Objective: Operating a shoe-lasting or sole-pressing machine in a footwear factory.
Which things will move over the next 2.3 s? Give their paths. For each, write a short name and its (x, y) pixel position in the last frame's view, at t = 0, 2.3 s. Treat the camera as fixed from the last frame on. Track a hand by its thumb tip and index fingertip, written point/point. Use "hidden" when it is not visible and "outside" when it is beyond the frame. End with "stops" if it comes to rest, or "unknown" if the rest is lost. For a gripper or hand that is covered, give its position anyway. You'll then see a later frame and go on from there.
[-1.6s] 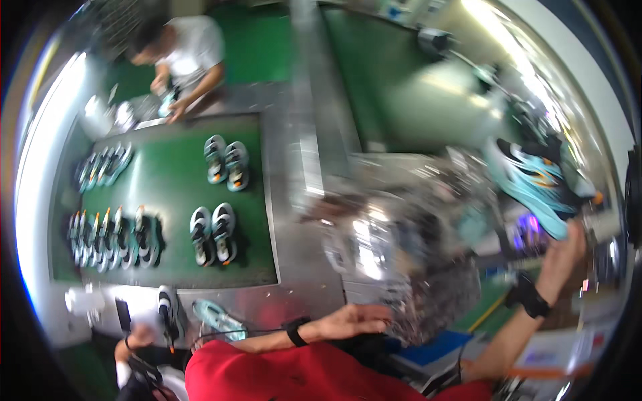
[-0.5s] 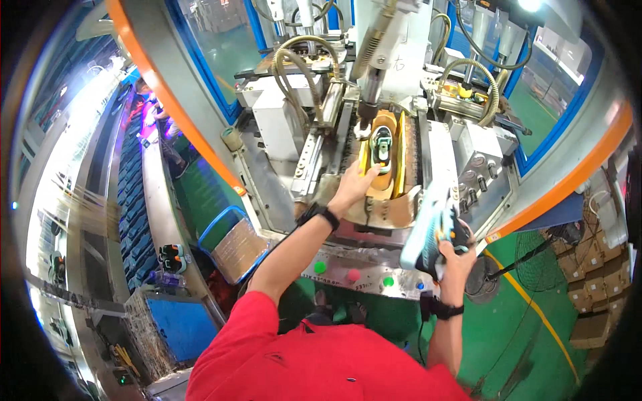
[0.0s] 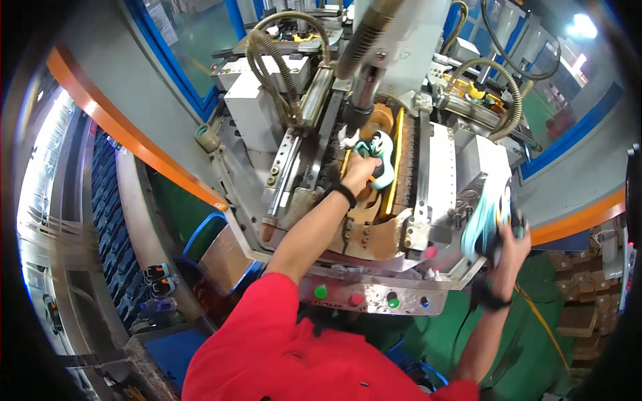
mint and black sneaker: (377, 158) outside
left hand: (379, 158)/(375, 157) (285, 383)/(288, 380)
right hand: (503, 226)/(512, 213) (204, 256)/(207, 255)

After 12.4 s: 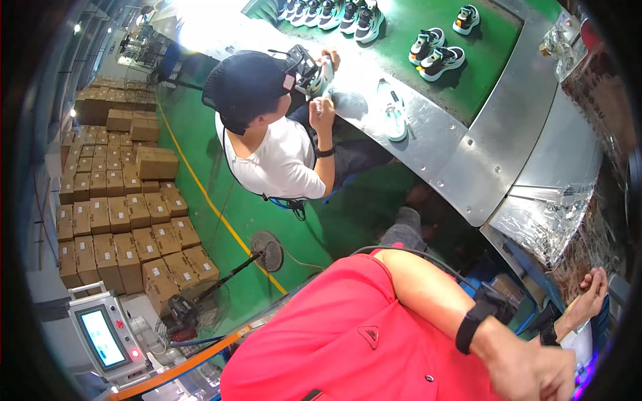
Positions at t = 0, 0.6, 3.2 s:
right hand: (599, 276)/(599, 269) (598, 279)/(598, 271) (462, 279)/(452, 245)

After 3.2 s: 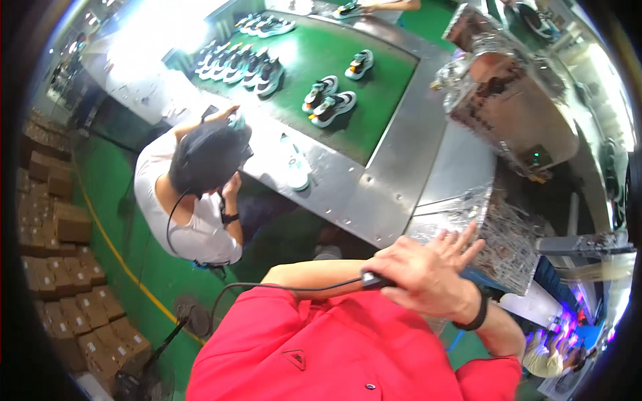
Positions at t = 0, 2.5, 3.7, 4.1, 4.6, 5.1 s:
mint and black sneaker: hidden (600, 227) (519, 233) (530, 285) outside outside
left hand: (459, 263)/(479, 238) (477, 238)/(487, 182) (472, 286)/(500, 253) (491, 270)/(505, 249) outside outside
right hand: (388, 290)/(370, 265) (615, 218)/(628, 209) (518, 244)/(535, 231) (514, 296)/(531, 305) outside outside

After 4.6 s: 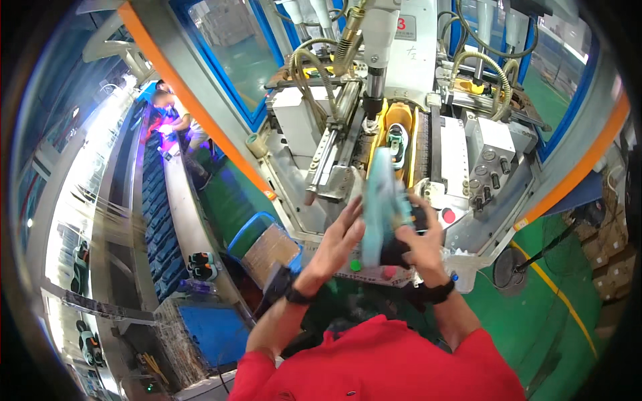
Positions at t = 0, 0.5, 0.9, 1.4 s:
mint and black sneaker: (387, 211) (497, 205) (434, 141) (384, 139)
mint and black sneaker: (397, 145) (396, 140) (384, 176) (250, 293)
left hand: (363, 223)/(354, 200) (404, 155)/(385, 142) (375, 186)/(377, 185) (264, 306)/(259, 300)
right hand: (399, 229)/(411, 199) (505, 215)/(517, 201) (436, 132)/(447, 129) (403, 143)/(407, 139)

